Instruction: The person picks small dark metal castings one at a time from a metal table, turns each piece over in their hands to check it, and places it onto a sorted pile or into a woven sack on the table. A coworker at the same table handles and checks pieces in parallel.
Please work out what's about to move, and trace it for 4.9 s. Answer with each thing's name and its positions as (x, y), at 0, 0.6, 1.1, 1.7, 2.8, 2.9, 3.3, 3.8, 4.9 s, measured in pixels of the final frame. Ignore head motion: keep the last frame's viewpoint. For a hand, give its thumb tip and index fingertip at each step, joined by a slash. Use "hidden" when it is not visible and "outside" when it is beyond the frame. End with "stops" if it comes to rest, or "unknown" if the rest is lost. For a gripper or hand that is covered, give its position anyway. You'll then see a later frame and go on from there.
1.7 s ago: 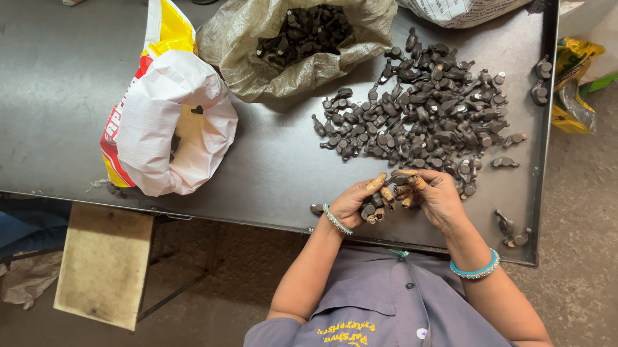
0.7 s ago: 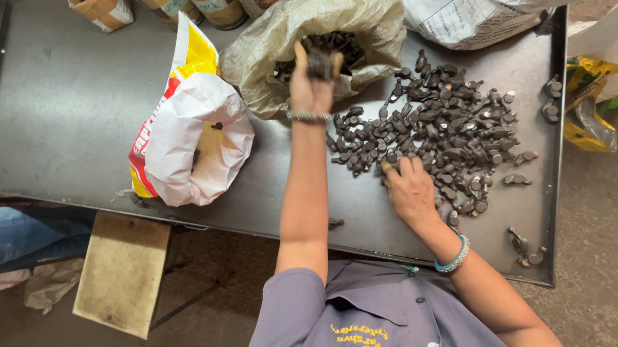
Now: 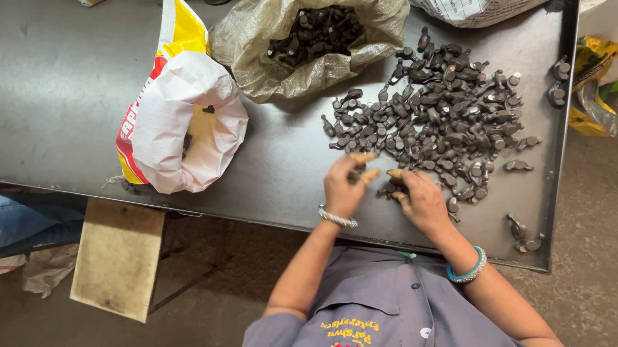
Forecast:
small dark metal casting: (390, 188) (404, 184) (381, 187) hidden hidden hidden hidden hidden hidden
small dark metal casting: hidden hidden hidden (384, 171) (401, 182) (398, 182) (391, 180) (323, 150) hidden
left hand: (375, 172)/(370, 155) (386, 180)/(387, 181) (370, 167)/(380, 177) (360, 162)/(351, 144) (389, 185)/(383, 175) (385, 179)/(384, 171) (380, 170)/(380, 170) (311, 148)/(309, 147) (380, 179)/(380, 167)
right hand: (395, 194)/(394, 172) (419, 179)/(416, 170) (402, 179)/(399, 175) (382, 183)/(390, 165) (411, 192)/(414, 174) (407, 193)/(414, 173) (408, 191)/(413, 170) (392, 184)/(400, 165) (396, 196)/(405, 174)

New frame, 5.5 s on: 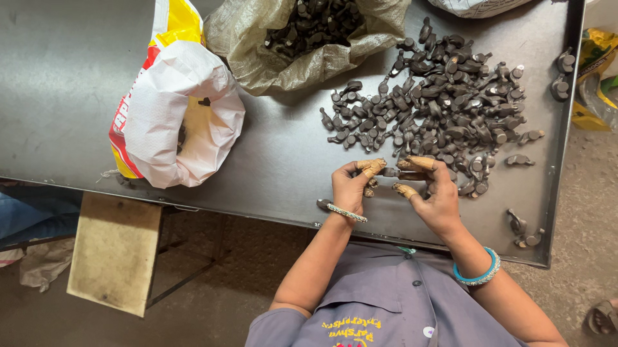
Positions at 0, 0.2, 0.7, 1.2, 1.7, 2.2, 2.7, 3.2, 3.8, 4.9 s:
small dark metal casting: (389, 173) (392, 173) (400, 173) (396, 174) (196, 128) hidden hidden hidden hidden hidden
small dark metal casting: hidden hidden hidden hidden hidden (385, 187) (395, 179) (401, 175) stops
left hand: (378, 164)/(377, 163) (381, 166)/(379, 167) (383, 168)/(389, 178) (382, 168)/(386, 178) (226, 142)/(235, 140) (351, 152)/(339, 128) (375, 171)/(370, 153) (386, 180)/(387, 170) (383, 178)/(384, 177) (387, 177)/(390, 184)
right hand: (399, 188)/(415, 160) (405, 182)/(410, 161) (416, 167)/(407, 164) (411, 168)/(404, 167) (369, 156)/(362, 136) (393, 195)/(387, 179) (406, 186)/(411, 171) (410, 187)/(421, 170) (416, 186)/(416, 164) (414, 184)/(413, 167)

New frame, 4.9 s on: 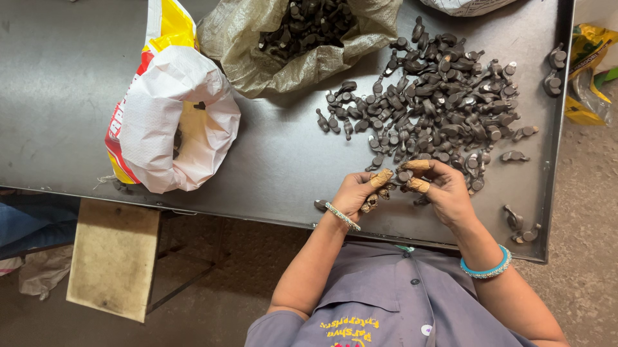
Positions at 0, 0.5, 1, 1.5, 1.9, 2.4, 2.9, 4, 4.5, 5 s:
small dark metal casting: (402, 177) (325, 151) hidden hidden hidden hidden hidden hidden hidden hidden
small dark metal casting: hidden hidden hidden hidden (394, 171) (407, 171) (405, 181) hidden hidden hidden
left hand: (385, 176)/(387, 182) (326, 143)/(325, 140) outside outside (342, 70)/(337, 51) (399, 184)/(389, 175) (390, 186)/(390, 186) (378, 171)/(376, 162) (376, 169)/(364, 148) (378, 169)/(380, 159)
right hand: (412, 182)/(410, 165) (383, 179)/(382, 159) (382, 190)/(366, 176) (376, 195)/(364, 185) (404, 173)/(406, 162) (421, 174)/(426, 159) (420, 181)/(415, 169) (410, 158)/(423, 130) (403, 194)/(408, 171) (412, 184)/(420, 167)

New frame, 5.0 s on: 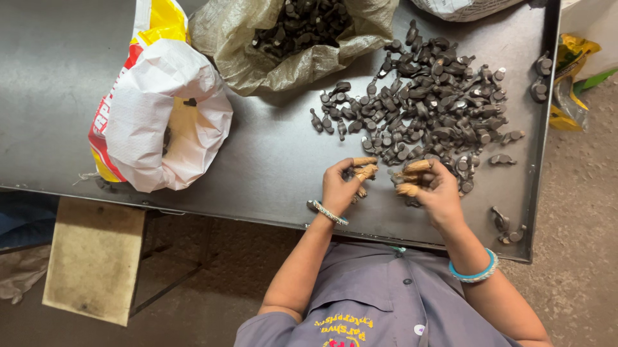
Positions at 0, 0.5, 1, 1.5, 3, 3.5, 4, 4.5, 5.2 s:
small dark metal casting: (400, 177) (416, 178) (400, 172) hidden hidden hidden hidden hidden hidden
small dark metal casting: hidden hidden hidden (413, 189) (418, 188) (442, 194) (503, 207) (515, 211) (515, 211)
small dark metal casting: hidden hidden hidden hidden hidden (407, 203) (407, 203) (405, 191) (406, 183)
handful of dark metal castings: hidden (351, 182) (371, 196) (344, 183) (350, 179) (350, 179) (351, 181) (353, 175) (373, 187)
left hand: (370, 170)/(371, 160) (364, 170)/(369, 165) (379, 170)/(388, 172) (353, 162)/(360, 163) (363, 167)/(362, 153) (363, 166)/(352, 146) (358, 169)/(352, 153) (361, 168)/(359, 154) (392, 178)/(392, 172)
right hand: (402, 185)/(410, 168) (427, 178)/(411, 166) (420, 176)/(410, 164) (413, 199)/(419, 174) (432, 193)/(419, 176) (449, 209)/(448, 189) (492, 206)/(506, 195) (410, 199)/(415, 182) (419, 182)/(409, 173)

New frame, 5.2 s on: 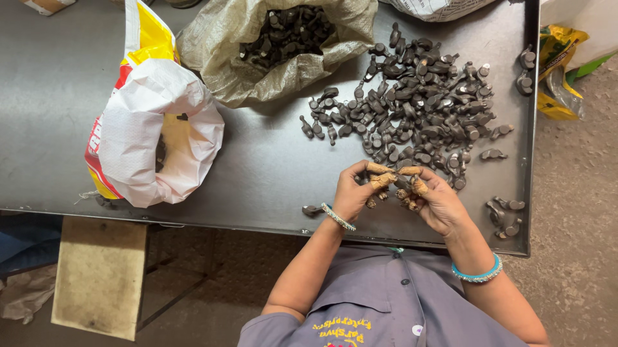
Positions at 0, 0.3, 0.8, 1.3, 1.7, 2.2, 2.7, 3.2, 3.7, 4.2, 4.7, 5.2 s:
handful of dark metal castings: (370, 188) (370, 191) (370, 191) (350, 185) (352, 186) (368, 192) (380, 199) (383, 204) (374, 196) (276, 42) hidden hidden
small dark metal casting: hidden hidden hidden (407, 165) (399, 186) (408, 179) (403, 182) (407, 184) (380, 189) hidden hidden hidden
left hand: (388, 178)/(388, 172) (388, 181)/(384, 177) (384, 177)/(386, 175) (353, 170)/(356, 168) (355, 169)/(362, 167) (390, 195)/(387, 187) (384, 185)/(389, 186) (385, 182)/(395, 194) (367, 167)/(381, 182) (246, 39)/(271, 43) (356, 151)/(346, 129) (392, 194)/(382, 180)
right hand: (416, 180)/(406, 172) (416, 179)/(402, 177) (415, 180)/(403, 176) (414, 172)/(411, 156) (410, 196)/(399, 180) (418, 186)/(422, 168) (418, 183)/(411, 171) (421, 176)/(408, 178) (397, 189)/(393, 178) (393, 190)/(370, 170) (402, 193)/(397, 182) (417, 187)/(422, 168)

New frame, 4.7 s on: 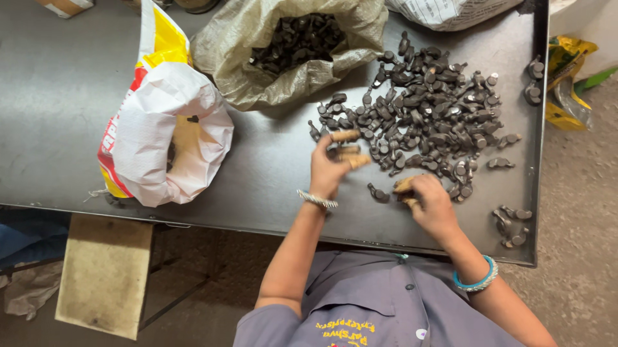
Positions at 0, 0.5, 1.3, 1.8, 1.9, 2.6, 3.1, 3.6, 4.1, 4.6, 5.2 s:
small dark metal casting: (406, 194) (408, 190) (406, 186) (399, 186) (390, 190) hidden hidden hidden hidden hidden hidden
small dark metal casting: hidden hidden hidden hidden hidden (411, 173) (409, 182) (404, 183) (405, 186) (401, 188) hidden
left hand: (362, 157)/(352, 134) (397, 200)/(388, 186) (386, 190)/(383, 185) (381, 181)/(381, 183) (376, 177)/(381, 182) (392, 196)/(377, 186) (397, 202)/(389, 188) (390, 190)/(389, 193) (389, 188)/(390, 194) (387, 184)/(396, 194) (366, 156)/(363, 142)
right hand: (407, 200)/(403, 189) (423, 194)/(428, 175) (420, 189)/(416, 174) (411, 187)/(405, 180) (404, 194)/(400, 183) (421, 176)/(424, 160) (423, 188)/(427, 172) (420, 185)/(415, 173) (421, 183)/(412, 176) (420, 184)/(418, 186) (392, 191)/(399, 171)

